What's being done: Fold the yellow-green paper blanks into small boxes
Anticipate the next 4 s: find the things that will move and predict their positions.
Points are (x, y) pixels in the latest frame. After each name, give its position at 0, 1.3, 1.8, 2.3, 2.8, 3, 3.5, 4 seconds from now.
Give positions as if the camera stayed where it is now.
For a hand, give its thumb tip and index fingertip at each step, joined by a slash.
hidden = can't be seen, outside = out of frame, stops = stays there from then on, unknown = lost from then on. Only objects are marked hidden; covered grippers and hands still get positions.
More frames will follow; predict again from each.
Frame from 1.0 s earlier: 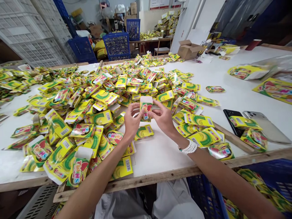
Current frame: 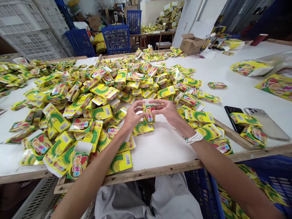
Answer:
left hand: (150, 113)/(146, 102) (151, 109)/(153, 107) (151, 107)/(145, 104) (150, 107)/(147, 104) (148, 107)/(146, 105) (147, 106)/(147, 104) (147, 109)/(144, 107) (145, 107)/(145, 110)
right hand: (150, 111)/(149, 101) (152, 100)/(151, 100) (148, 106)/(148, 104) (149, 106)/(147, 105) (147, 107)/(143, 105) (149, 108)/(142, 106) (148, 108)/(143, 107) (148, 108)/(145, 108)

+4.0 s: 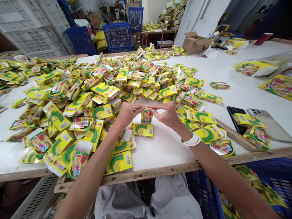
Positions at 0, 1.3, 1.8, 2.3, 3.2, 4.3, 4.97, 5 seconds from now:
yellow-green paper box: (146, 115) (148, 117) (148, 116) (149, 113) (148, 113) (147, 114) (151, 108) (154, 107)
left hand: (146, 108)/(146, 110) (151, 111)/(149, 111) (151, 109)/(148, 109) (151, 118)/(152, 106) (150, 117)/(150, 109) (149, 117)/(148, 109) (149, 108)/(151, 99) (147, 108)/(149, 99)
right hand: (149, 108)/(145, 109) (149, 111)/(144, 110) (149, 108)/(146, 110) (150, 106)/(147, 107) (150, 107)/(145, 105) (148, 111)/(144, 108) (153, 109)/(156, 111) (155, 106)/(158, 109)

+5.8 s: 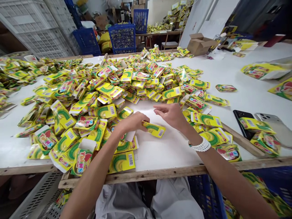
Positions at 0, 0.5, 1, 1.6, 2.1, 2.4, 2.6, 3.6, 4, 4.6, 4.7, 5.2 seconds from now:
yellow-green paper box: (154, 130) (157, 116) (155, 113) (152, 114) (152, 115) (152, 116) (152, 116) (151, 118) (153, 119) (149, 114) stops
left hand: (145, 130)/(148, 127) (151, 108)/(149, 103) (154, 111)/(151, 104) (149, 114)/(148, 108) (151, 113)/(154, 110) (152, 109)/(153, 111) (154, 108)/(146, 108) (153, 108)/(152, 108) (153, 110)/(151, 109) (150, 109)/(151, 108) stops
right hand: (153, 111)/(151, 108) (154, 108)/(152, 103) (154, 107)/(156, 104) (153, 107)/(151, 105) (153, 107)/(153, 102) (153, 106)/(154, 108) (154, 103)/(153, 107) (152, 113)/(152, 108) (155, 111)/(152, 109) (154, 109)/(152, 107) stops

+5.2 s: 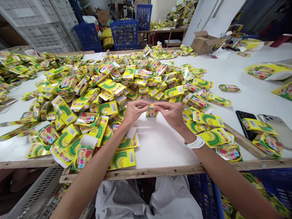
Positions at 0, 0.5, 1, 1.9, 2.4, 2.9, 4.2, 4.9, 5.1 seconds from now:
yellow-green paper box: (152, 111) (153, 113) (153, 114) (153, 114) (153, 114) (154, 114) (154, 114) (241, 61) hidden
yellow-green paper box: (123, 113) (123, 113) (123, 113) (123, 113) (123, 113) (123, 113) (123, 113) (126, 108) (126, 108)
left hand: (152, 107)/(151, 105) (155, 108)/(151, 106) (155, 109)/(151, 108) (157, 111)/(150, 112) (155, 113)/(151, 110) (154, 112)/(152, 109) (156, 112)/(152, 110) (134, 103)/(138, 98) (132, 113)/(133, 105)
right hand: (155, 105)/(153, 105) (155, 107)/(152, 106) (155, 108)/(153, 106) (154, 109)/(152, 108) (155, 108)/(152, 107) (157, 106)/(153, 105) (156, 111)/(152, 101) (225, 86)/(220, 76) (230, 84)/(234, 71)

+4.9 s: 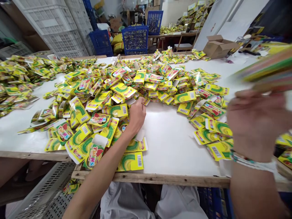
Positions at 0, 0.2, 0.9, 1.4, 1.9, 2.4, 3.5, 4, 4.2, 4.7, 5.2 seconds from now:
yellow-green paper box: (135, 111) (136, 110) (172, 116) (167, 111) (169, 110) (171, 113) (171, 114) (172, 116) stops
left hand: (144, 106)/(148, 102) (140, 116)/(142, 108) (165, 119)/(184, 115) (163, 107)/(160, 106) (167, 109)/(162, 100) (165, 108)/(166, 106) (166, 113)/(163, 107) (168, 110)/(165, 111) (168, 111)/(165, 111) (168, 113)/(166, 114) (167, 113)/(167, 113)
right hand: (247, 94)/(241, 84) (252, 93)/(258, 80) (173, 108)/(165, 107) (165, 113)/(169, 101) (168, 109)/(171, 99) (171, 108)/(170, 102) (169, 109)/(167, 106) (168, 112)/(166, 109) (169, 112)/(166, 109) (168, 112)/(166, 109) (169, 113)/(162, 108)

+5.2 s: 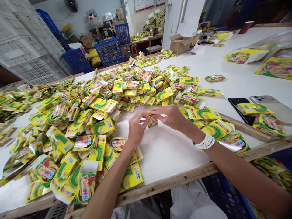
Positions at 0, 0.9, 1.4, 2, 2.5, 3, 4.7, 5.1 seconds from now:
yellow-green paper box: (104, 105) (104, 105) (110, 106) (117, 108) (150, 114) (155, 113) (162, 123) (149, 119)
left hand: (150, 117)/(151, 116) (128, 116)/(132, 107) (114, 111)/(116, 105) (114, 113)/(119, 105) (149, 123)/(151, 109) (140, 131)/(153, 119) (162, 118)/(157, 116) (150, 115)/(145, 113)
right hand: (153, 115)/(145, 113) (218, 83)/(209, 59) (166, 103)/(163, 99) (158, 110)/(155, 108) (152, 112)/(150, 109) (156, 111)/(159, 107) (152, 110)/(150, 116) (148, 115)/(154, 109)

